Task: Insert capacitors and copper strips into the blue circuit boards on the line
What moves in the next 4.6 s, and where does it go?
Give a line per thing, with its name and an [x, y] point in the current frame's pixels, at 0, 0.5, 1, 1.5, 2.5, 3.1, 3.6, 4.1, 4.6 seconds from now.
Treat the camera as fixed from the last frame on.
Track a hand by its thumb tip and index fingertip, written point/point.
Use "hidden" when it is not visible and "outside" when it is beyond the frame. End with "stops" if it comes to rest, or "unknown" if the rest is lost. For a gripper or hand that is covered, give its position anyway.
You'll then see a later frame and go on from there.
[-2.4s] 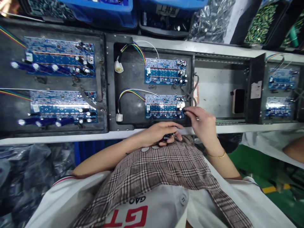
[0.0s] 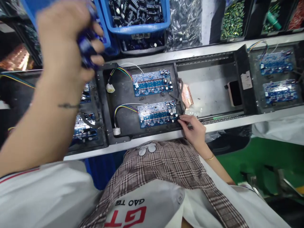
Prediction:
small black capacitor: [178, 117] [172, 120] hidden hidden hidden hidden hidden hidden hidden
handful of blue capacitors: hidden [144, 132] [140, 125] [136, 120] [138, 120] [135, 121] [132, 123] stops
right hand: [181, 122]/[179, 121] [176, 125]/[171, 121] [159, 93]/[153, 91] [155, 89]/[153, 89] [145, 92]/[143, 92] [143, 90]/[143, 91] [140, 96]/[140, 93] [136, 93]/[134, 93] [130, 99]/[127, 96]

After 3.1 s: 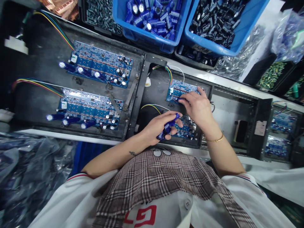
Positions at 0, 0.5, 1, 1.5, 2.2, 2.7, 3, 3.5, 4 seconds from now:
handful of blue capacitors: [168, 128] [165, 128] [163, 128] [162, 128] [166, 159] [164, 159] [161, 157] [158, 160] [158, 157]
left hand: [179, 116]/[183, 116] [173, 110]/[178, 124] [171, 117]/[176, 115] [167, 109]/[175, 119] [178, 153]/[184, 153] [177, 146]/[176, 152] [173, 142]/[173, 150] [169, 149]/[175, 149] [168, 140]/[166, 154]
right hand: [181, 99]/[179, 99] [177, 103]/[176, 100] [173, 99]/[169, 97] [171, 104]/[167, 99] [187, 139]/[182, 134] [187, 143]/[178, 137] [179, 150]/[175, 142] [176, 138]/[173, 134] [175, 144]/[168, 138]

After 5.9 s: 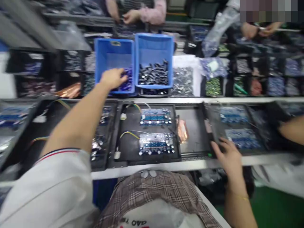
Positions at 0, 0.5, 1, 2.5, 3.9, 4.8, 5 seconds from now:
black tray with two blue circuit boards: [236, 127] [206, 127] [204, 122] stops
handful of blue capacitors: [124, 76] [142, 80] [198, 140] [202, 138] [208, 131] [202, 131] [200, 132]
left hand: [128, 79]/[128, 75] [146, 68]/[154, 73] [205, 126]/[207, 135] [205, 140]/[205, 141] [208, 121]/[212, 124] [202, 121]/[207, 125] [199, 122]/[204, 124]
right hand: [214, 145]/[217, 148] [186, 150]/[187, 148] [213, 134]/[208, 128] [216, 117]/[210, 117] [215, 122]/[210, 120] [210, 124]/[205, 120] [205, 119]/[201, 118]

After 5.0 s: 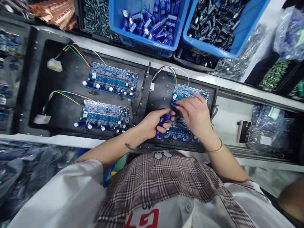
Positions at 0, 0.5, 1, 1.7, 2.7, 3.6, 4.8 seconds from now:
handful of blue capacitors: [162, 124] [161, 125] [163, 132] [173, 165] [166, 163] [166, 161] hidden
left hand: [170, 110]/[174, 115] [169, 115]/[176, 115] [174, 118]/[180, 116] [185, 160]/[189, 161] [176, 148]/[177, 161] [174, 152]/[177, 157] [236, 39]/[236, 13]
right hand: [178, 108]/[175, 105] [177, 104]/[174, 103] [178, 118]/[173, 105] [192, 144]/[187, 139] [186, 149]/[184, 140] [180, 146]/[175, 140] [177, 143]/[172, 139]

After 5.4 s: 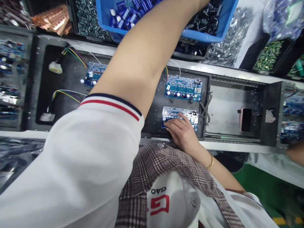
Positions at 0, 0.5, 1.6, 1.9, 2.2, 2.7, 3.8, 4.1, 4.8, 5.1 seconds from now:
handful of black capacitors: hidden [223, 4] [191, 113] [194, 110] [191, 108] [189, 113] [192, 114] [190, 114] [189, 113] [188, 111]
right hand: [169, 129]/[163, 126] [168, 131]/[161, 129] [202, 90]/[196, 89] [203, 90]/[196, 90] [203, 91]/[197, 86] [204, 97]/[200, 98] [203, 96]/[197, 96] [203, 97]/[195, 95] [202, 96]/[196, 95] [202, 100]/[197, 94]

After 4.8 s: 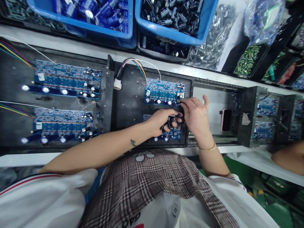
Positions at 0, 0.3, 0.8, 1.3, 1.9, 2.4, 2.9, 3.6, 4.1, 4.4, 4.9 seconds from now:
handful of black capacitors: [171, 123] [169, 121] [170, 122] [170, 122] [172, 125] [165, 133] [163, 132] [164, 139] [161, 170] [159, 162] [162, 165]
left hand: [179, 114]/[182, 116] [177, 106]/[178, 115] [177, 112]/[180, 114] [180, 110]/[184, 113] [180, 111]/[181, 122] [175, 120]/[181, 124] [173, 118]/[175, 121] [177, 122]/[177, 130] [174, 164]/[179, 167] [171, 151]/[176, 155] [173, 153]/[178, 156]
right hand: [184, 104]/[179, 102] [183, 109]/[178, 102] [188, 98]/[183, 98] [186, 102]/[183, 97] [190, 108]/[187, 107] [187, 103]/[187, 105] [187, 104]/[187, 104] [181, 128]/[178, 121] [180, 134]/[176, 129] [182, 137]/[173, 131] [182, 151]/[179, 147]

